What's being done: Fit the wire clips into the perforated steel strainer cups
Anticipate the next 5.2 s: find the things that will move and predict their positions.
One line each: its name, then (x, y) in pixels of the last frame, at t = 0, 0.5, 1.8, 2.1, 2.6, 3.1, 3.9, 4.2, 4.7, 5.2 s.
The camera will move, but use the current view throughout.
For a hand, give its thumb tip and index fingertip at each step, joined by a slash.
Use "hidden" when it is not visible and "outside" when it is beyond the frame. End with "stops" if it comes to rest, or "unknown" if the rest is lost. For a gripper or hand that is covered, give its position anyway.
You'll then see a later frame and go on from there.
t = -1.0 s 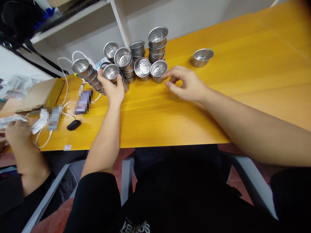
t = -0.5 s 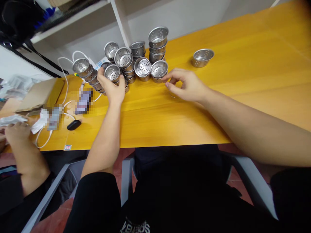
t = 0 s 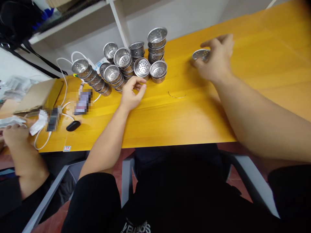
perforated steel strainer cup: (201, 57) (189, 50) (152, 86) (152, 86) (146, 85) (143, 83) (146, 83) (147, 83) (152, 86) (155, 87)
thin curved wire clip: (175, 97) (175, 97) (174, 99) (173, 98) (169, 85) (165, 84) (163, 79) stops
left hand: (145, 85)/(144, 83) (148, 90)/(148, 83) (158, 97)/(150, 79) (157, 97)/(149, 79) (155, 95)/(146, 77) (152, 93)/(142, 74) unknown
right hand: (182, 68)/(185, 57) (186, 56)/(185, 59) (179, 105)/(180, 104) (180, 104)/(181, 103) (177, 91)/(169, 88) (164, 89)/(163, 88) (162, 86)/(164, 85) (162, 85)/(165, 83) (155, 84)/(160, 82) (153, 84)/(159, 83)

